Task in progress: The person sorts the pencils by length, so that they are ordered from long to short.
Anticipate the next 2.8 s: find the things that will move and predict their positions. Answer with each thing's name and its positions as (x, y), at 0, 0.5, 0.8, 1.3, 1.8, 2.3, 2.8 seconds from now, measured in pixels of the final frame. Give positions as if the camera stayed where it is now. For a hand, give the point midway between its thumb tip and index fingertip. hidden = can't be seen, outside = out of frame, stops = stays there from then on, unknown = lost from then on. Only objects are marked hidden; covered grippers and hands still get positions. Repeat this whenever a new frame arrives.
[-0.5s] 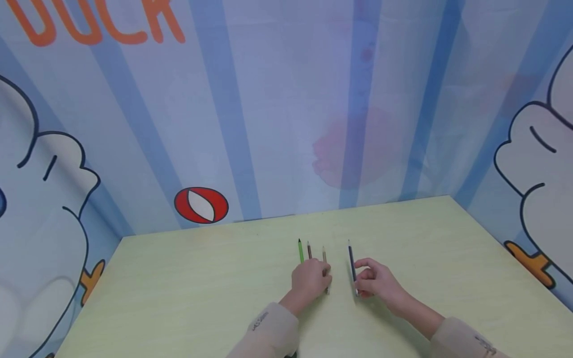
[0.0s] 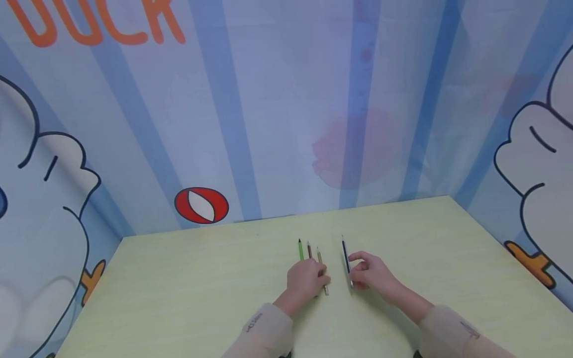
dark blue pencil: (347, 262) (336, 263) (334, 265) (333, 268) stops
right hand: (343, 260) (333, 261) (332, 263) (329, 266) stops

